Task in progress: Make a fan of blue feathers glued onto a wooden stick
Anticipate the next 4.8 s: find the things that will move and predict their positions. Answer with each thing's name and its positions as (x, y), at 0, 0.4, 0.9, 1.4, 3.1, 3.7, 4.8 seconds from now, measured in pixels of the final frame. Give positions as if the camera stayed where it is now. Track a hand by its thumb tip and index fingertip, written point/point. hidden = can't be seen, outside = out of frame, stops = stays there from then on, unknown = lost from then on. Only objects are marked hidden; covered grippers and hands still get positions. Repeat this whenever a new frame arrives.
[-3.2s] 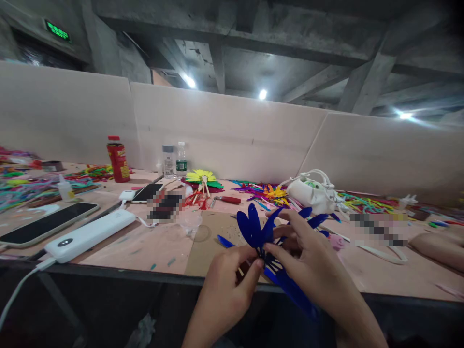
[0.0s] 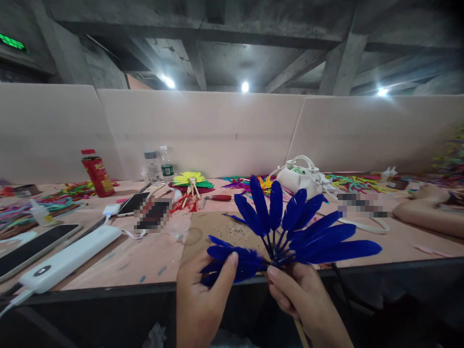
blue feather fan on a wooden stick: (283, 242) (283, 242) (284, 244) (284, 244) (276, 250) stops
left hand: (236, 251)/(238, 259) (235, 256)/(238, 259) (236, 255)/(239, 268) (234, 256)/(239, 261) (233, 274)/(233, 268) (235, 273)/(245, 272) (229, 274)/(239, 267)
right hand: (262, 261)/(267, 282) (262, 264)/(266, 278) (267, 267)/(282, 285) (269, 270)/(274, 285) (262, 275)/(266, 283) (256, 274)/(270, 299) (258, 275)/(267, 303)

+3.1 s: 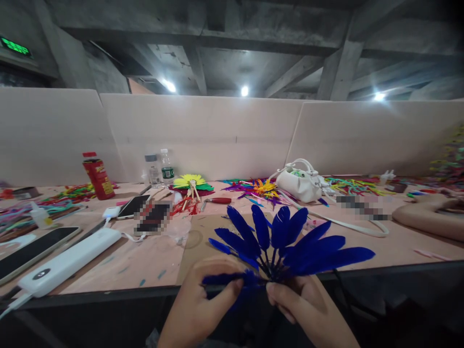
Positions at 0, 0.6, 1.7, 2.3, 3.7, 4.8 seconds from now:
blue feather fan on a wooden stick: (278, 253) (279, 255) (279, 252) (277, 250) (263, 236) (264, 238)
left hand: (236, 278)/(236, 271) (238, 277)/(248, 275) (232, 278)/(242, 270) (236, 272)/(240, 266) (244, 253)/(247, 259) (244, 249)/(245, 253)
right hand: (265, 279)/(269, 287) (259, 277)/(273, 303) (261, 279)/(270, 307) (261, 276)/(270, 300) (253, 258)/(245, 264) (253, 261)/(247, 271)

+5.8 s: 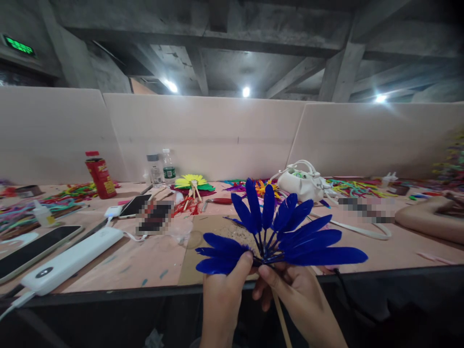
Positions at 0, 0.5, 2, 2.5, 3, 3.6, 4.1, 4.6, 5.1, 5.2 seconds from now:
blue feather fan on a wooden stick: (268, 239) (255, 236) (192, 213) (191, 214) (198, 213) (229, 222) (243, 237) stops
single blue feather: (237, 221) (237, 221) (237, 221) (240, 223) (267, 184) (239, 186) (236, 201) (239, 200) (244, 196) (246, 195)
left hand: (250, 250)/(246, 250) (236, 246)/(235, 250) (205, 228)/(203, 231) (205, 228)/(204, 230) (209, 228)/(208, 236) (229, 234)/(226, 243) (235, 244)/(230, 256) (239, 246)/(236, 259) (235, 243)/(234, 257) (234, 243)/(233, 257)
right hand: (258, 261)/(248, 268) (252, 278)/(244, 267) (241, 212)/(244, 209) (234, 216)/(235, 211) (259, 177)/(258, 184) (249, 192)/(253, 193) (242, 212)/(243, 198) (234, 211)/(230, 189) (230, 217)/(227, 178) (230, 217)/(226, 179)

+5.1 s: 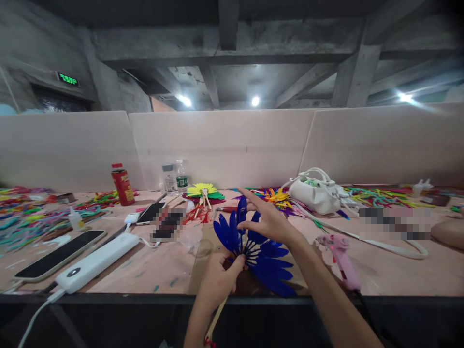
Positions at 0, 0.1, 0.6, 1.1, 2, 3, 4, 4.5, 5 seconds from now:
blue feather fan on a wooden stick: (253, 247) (252, 247) (250, 246) (245, 243) (248, 243) (235, 230) (229, 232) (227, 229) (217, 226)
single blue feather: (241, 212) (241, 211) (244, 211) (241, 209) (245, 210) (255, 203) (249, 205) (269, 192) (255, 245)
left hand: (243, 253)/(243, 267) (242, 253)/(242, 267) (244, 251)/(241, 260) (239, 248)/(237, 256) (244, 249)/(242, 258) (236, 245)/(237, 254) (227, 242)/(224, 251) (228, 241)/(230, 253) (219, 236)/(221, 250)
right hand: (239, 226)/(235, 188) (238, 226)/(235, 188) (240, 224)/(237, 194) (242, 215)/(245, 186) (243, 210)/(245, 204) (250, 202)/(261, 210) (258, 194)/(257, 197) (266, 187)/(263, 188) (272, 218)/(274, 214)

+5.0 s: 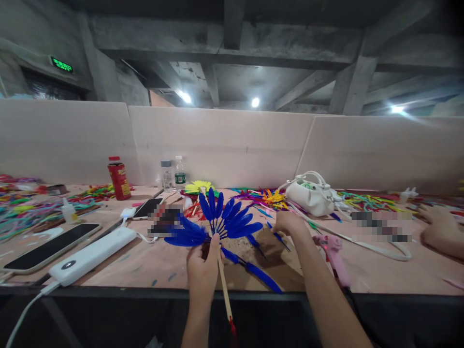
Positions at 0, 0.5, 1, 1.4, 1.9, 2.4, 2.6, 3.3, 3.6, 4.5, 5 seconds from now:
blue feather fan on a wooden stick: (217, 222) (233, 232) (248, 240) (249, 241) (248, 242) (245, 243) (243, 240) (248, 245) (247, 244) (239, 234) (233, 241)
single blue feather: (278, 236) (271, 195) (249, 209) (248, 210) (242, 212) (231, 213) (226, 214) (236, 213) (242, 213) (260, 196) (261, 233)
left hand: (219, 233)/(220, 246) (231, 238)/(230, 255) (244, 251)/(239, 263) (243, 250)/(239, 263) (243, 251)/(239, 261) (241, 250)/(238, 255) (238, 248)/(235, 253) (242, 254)/(242, 258) (242, 252)/(242, 255) (242, 248)/(238, 253) (226, 245)/(231, 251)
right hand: (269, 218)/(271, 214) (266, 195)/(266, 192) (243, 215)/(244, 213) (244, 217)/(244, 215) (237, 222)/(239, 221) (232, 220)/(232, 208) (250, 201)/(247, 198) (237, 215)/(238, 215) (241, 212)/(247, 215) (258, 196)/(258, 199) (265, 242)/(267, 241)

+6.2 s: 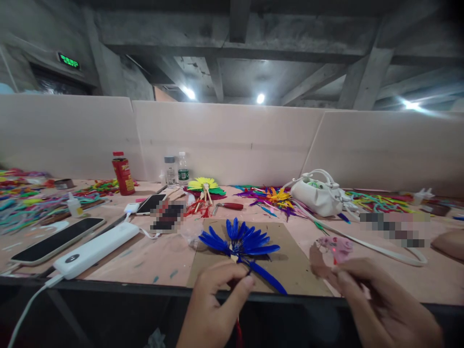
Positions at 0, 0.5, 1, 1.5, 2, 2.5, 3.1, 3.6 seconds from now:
single blue feather: (247, 275) (245, 275) (241, 284) (236, 282) stops
pink hot glue gun: (339, 251) (339, 251) (366, 255) (291, 261) (289, 261) (289, 261) (290, 260) (293, 258)
left hand: (246, 278)/(248, 286) (252, 256)/(253, 270) (255, 255)/(251, 268) (250, 249)/(246, 263) stops
right hand: (338, 272)/(334, 277) (353, 268)/(361, 263) (334, 262)/(337, 260) (294, 271)/(282, 280) (289, 273)/(282, 284) (290, 272)/(284, 284) (291, 271)/(286, 284) (293, 270)/(288, 283)

